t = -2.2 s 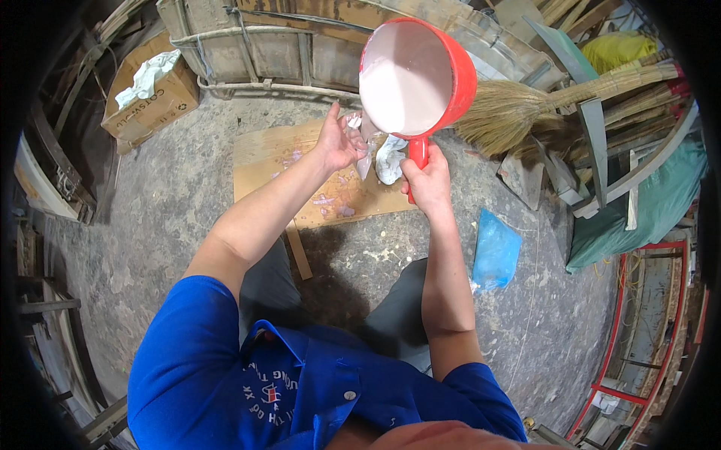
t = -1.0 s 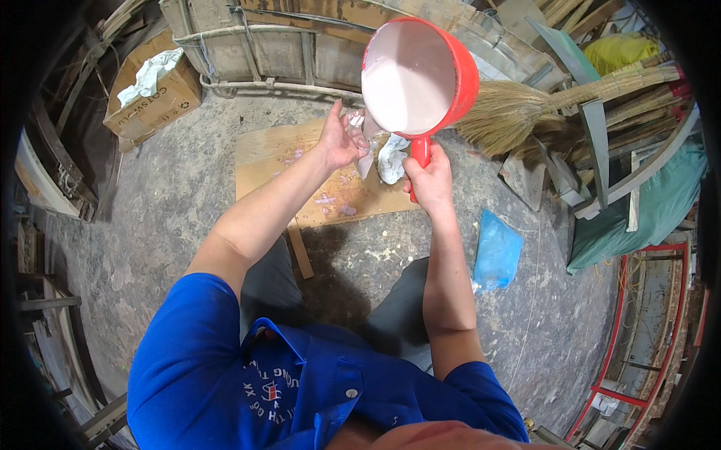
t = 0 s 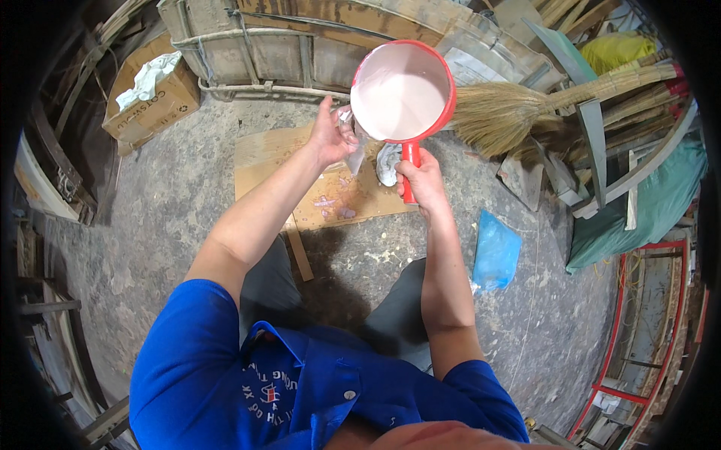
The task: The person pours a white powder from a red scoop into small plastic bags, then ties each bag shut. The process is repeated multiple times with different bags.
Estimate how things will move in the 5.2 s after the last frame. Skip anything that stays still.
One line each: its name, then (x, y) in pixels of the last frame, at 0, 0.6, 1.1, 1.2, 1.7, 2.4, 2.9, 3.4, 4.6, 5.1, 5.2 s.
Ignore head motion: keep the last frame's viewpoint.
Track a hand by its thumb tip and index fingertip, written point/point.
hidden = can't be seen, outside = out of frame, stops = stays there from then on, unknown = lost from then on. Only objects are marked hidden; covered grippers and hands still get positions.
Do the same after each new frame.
red plastic scoop: (403, 96) (405, 95) (424, 107) (429, 124) (428, 202) (426, 210) stops
small plastic bag of pinkish-white mix: (353, 141) (353, 149) (368, 165) (361, 164) (356, 149) (348, 161) (367, 163) (374, 166) (378, 150) (397, 168) (391, 168)
left hand: (330, 97)/(352, 108) (343, 99)/(361, 118) (361, 115)/(375, 143) (354, 116)/(370, 143) (338, 104)/(359, 125) (341, 111)/(363, 137) (360, 129)/(375, 142) (366, 151)/(374, 145) (367, 122)/(377, 119) (400, 140)/(400, 134) (403, 142)/(405, 137)
right hand: (398, 163)/(402, 159) (396, 162)/(400, 159) (408, 160)/(411, 158) (407, 169)/(409, 169) (388, 225)/(390, 226) (374, 157)/(362, 162) (397, 155)/(394, 154) (392, 153)/(395, 153) (405, 143)/(404, 142) (414, 148)/(416, 140) (406, 152)/(408, 142)

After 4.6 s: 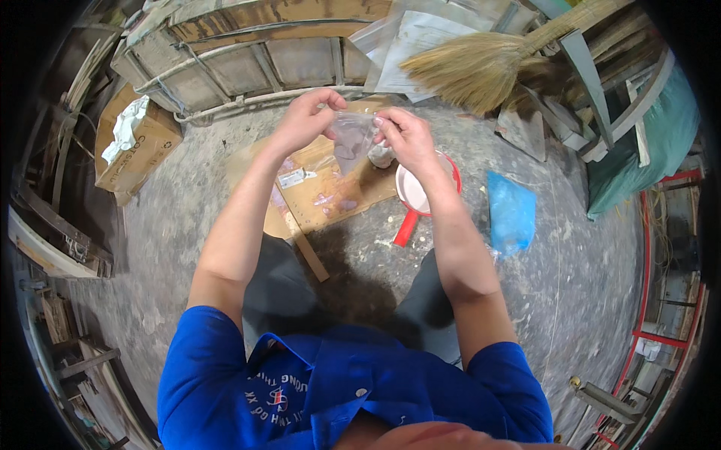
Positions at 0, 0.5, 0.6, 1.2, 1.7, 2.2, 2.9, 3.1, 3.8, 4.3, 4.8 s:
small plastic bag of pinkish-white mix: (353, 138) (378, 152) (371, 153) (404, 136) (389, 143) (376, 150) (355, 162) (347, 167) (327, 139) (325, 139) (332, 146)
left hand: (333, 113)/(344, 106) (372, 122)/(372, 116) (376, 124)/(377, 118) (391, 130)/(409, 161) (363, 116)/(380, 113) (355, 119)/(345, 128) (330, 135)/(320, 147) (331, 140)/(320, 155) (282, 93)/(299, 109) (285, 88)/(297, 108) (303, 88)/(313, 106)
right hand: (380, 124)/(378, 122) (391, 126)/(391, 117) (383, 133)/(383, 122) (398, 131)/(399, 131) (376, 140)/(378, 136) (529, 161)/(529, 154) (505, 253)/(506, 253) (508, 250)/(509, 251) (509, 252)/(511, 251) (523, 252)/(518, 253) (490, 160)/(474, 135)

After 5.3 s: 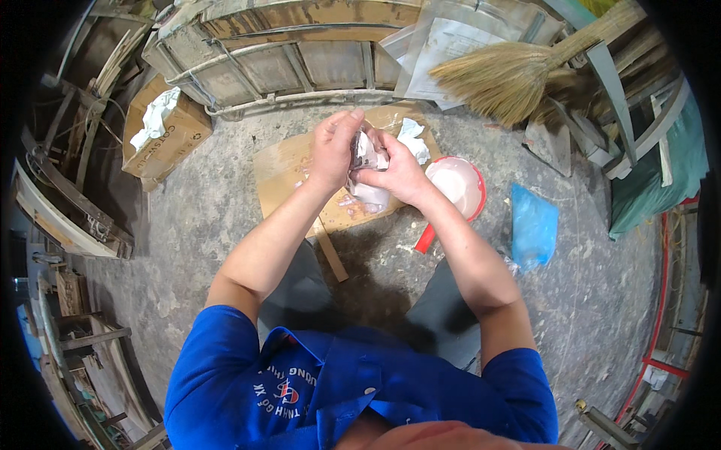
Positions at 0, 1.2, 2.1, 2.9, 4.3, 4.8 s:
small plastic bag of pinkish-white mix: (367, 171) (375, 171) (382, 173) (389, 179) hidden hidden
left hand: (358, 113)/(366, 134) (374, 116)/(371, 132) (386, 149)/(378, 147) (395, 133)/(394, 138) (398, 138)/(417, 141) (373, 129)/(386, 133)
right hand: (354, 177)/(361, 140) (364, 177)/(369, 129) (382, 152)/(385, 148) (386, 151)/(384, 142) (405, 143)/(404, 141) (395, 128)/(376, 131)

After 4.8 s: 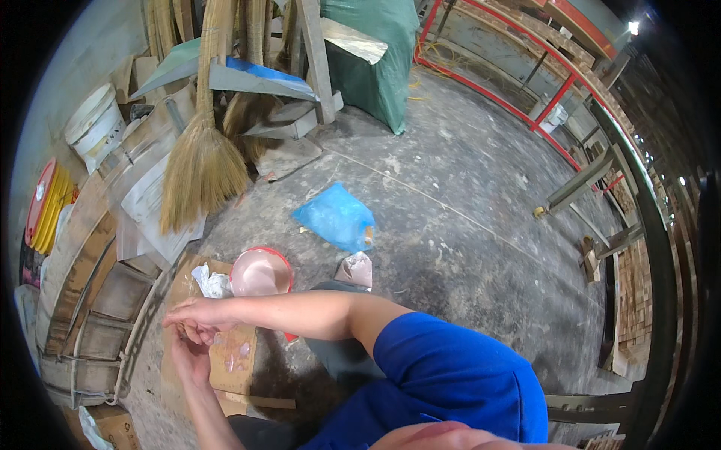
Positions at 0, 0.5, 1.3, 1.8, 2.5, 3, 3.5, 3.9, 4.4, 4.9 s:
small plastic bag of pinkish-white mix: hidden (213, 333) (213, 334) hidden hidden (232, 337) (200, 313) (174, 301) (226, 298) (187, 330)
left hand: (170, 323)/(178, 315) (186, 334)/(185, 336) (183, 324)/(176, 312) (200, 329)/(192, 315) (201, 327)/(197, 318) (219, 331)/(217, 339) (158, 301)/(163, 304) (130, 280)/(129, 287) (136, 275)/(146, 276) (155, 304)/(153, 302)
right hand: (169, 317)/(168, 328) (180, 319)/(178, 324) (174, 311)/(176, 310) (184, 334)/(194, 332) (190, 346)/(190, 341) (176, 311)/(195, 312) (180, 262)/(193, 264) (171, 357)/(166, 369) (180, 325)/(165, 328) (169, 311)/(157, 300)

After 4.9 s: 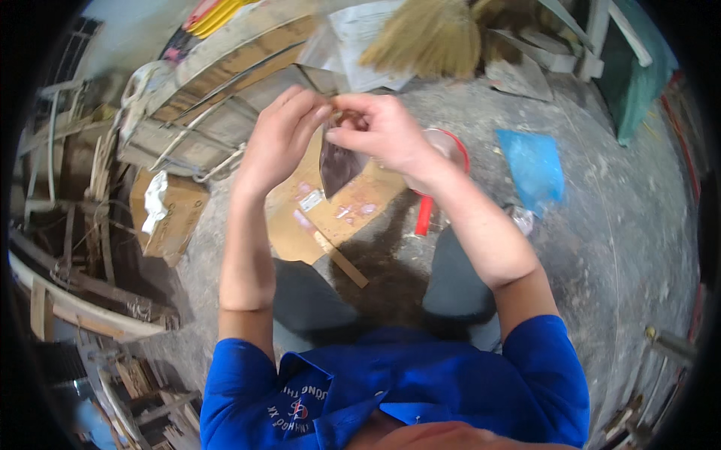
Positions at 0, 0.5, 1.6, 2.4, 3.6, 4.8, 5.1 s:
small plastic bag of pinkish-white mix: (339, 161) (345, 140) (359, 165) (326, 164) (317, 158) (319, 164) (350, 169)
thin rubber band: hidden (335, 119) hidden (329, 116) (311, 110) (306, 118) (350, 136)
left hand: (322, 117)/(320, 114) (328, 131)/(331, 120) (339, 126)/(351, 119) (321, 124)/(329, 125) (313, 117)/(320, 119) (310, 119)/(320, 119) (347, 144)/(349, 139)
right hand: (333, 131)/(326, 115) (338, 130)/(341, 123) (340, 117)/(340, 119) (336, 111)/(344, 120) (332, 122)/(343, 133) (322, 130)/(329, 139) (346, 127)/(355, 133)

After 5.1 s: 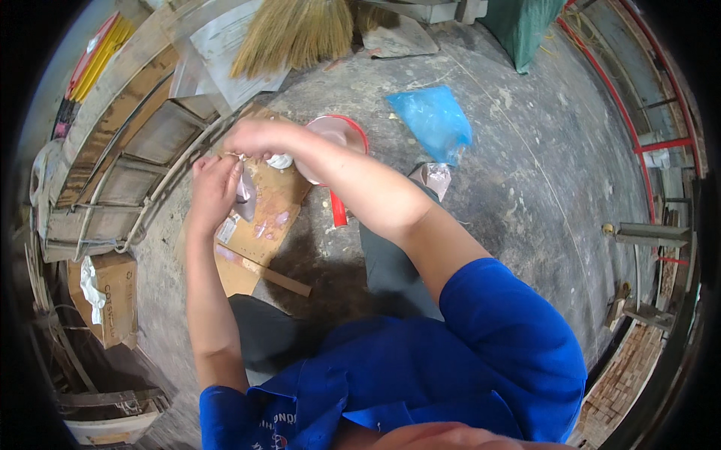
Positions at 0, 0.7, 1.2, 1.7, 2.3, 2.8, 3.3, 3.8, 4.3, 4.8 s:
small plastic bag of pinkish-white mix: (243, 190) (255, 156) (469, 195) hidden hidden hidden hidden hidden hidden hidden
empty clear plastic bag: hidden hidden hidden hidden (372, 95) (258, 115) (220, 121) (219, 176) (220, 195) (208, 180)
left hand: (232, 165)/(233, 160) (229, 153)/(223, 125) (270, 158)/(271, 145) (277, 166)/(279, 161) (268, 146)/(267, 127) (234, 154)/(256, 152) (204, 156)/(202, 167) (208, 181)/(205, 172) (195, 178)/(198, 172) (155, 183)/(160, 180)
right hand: (226, 148)/(237, 151) (253, 161)/(238, 128) (465, 201)/(471, 189) (446, 143)/(452, 140) (406, 48)/(395, 48) (291, 49)/(277, 49) (267, 80)/(268, 72) (224, 176)/(206, 161) (222, 185)/(215, 176) (254, 143)/(257, 145)

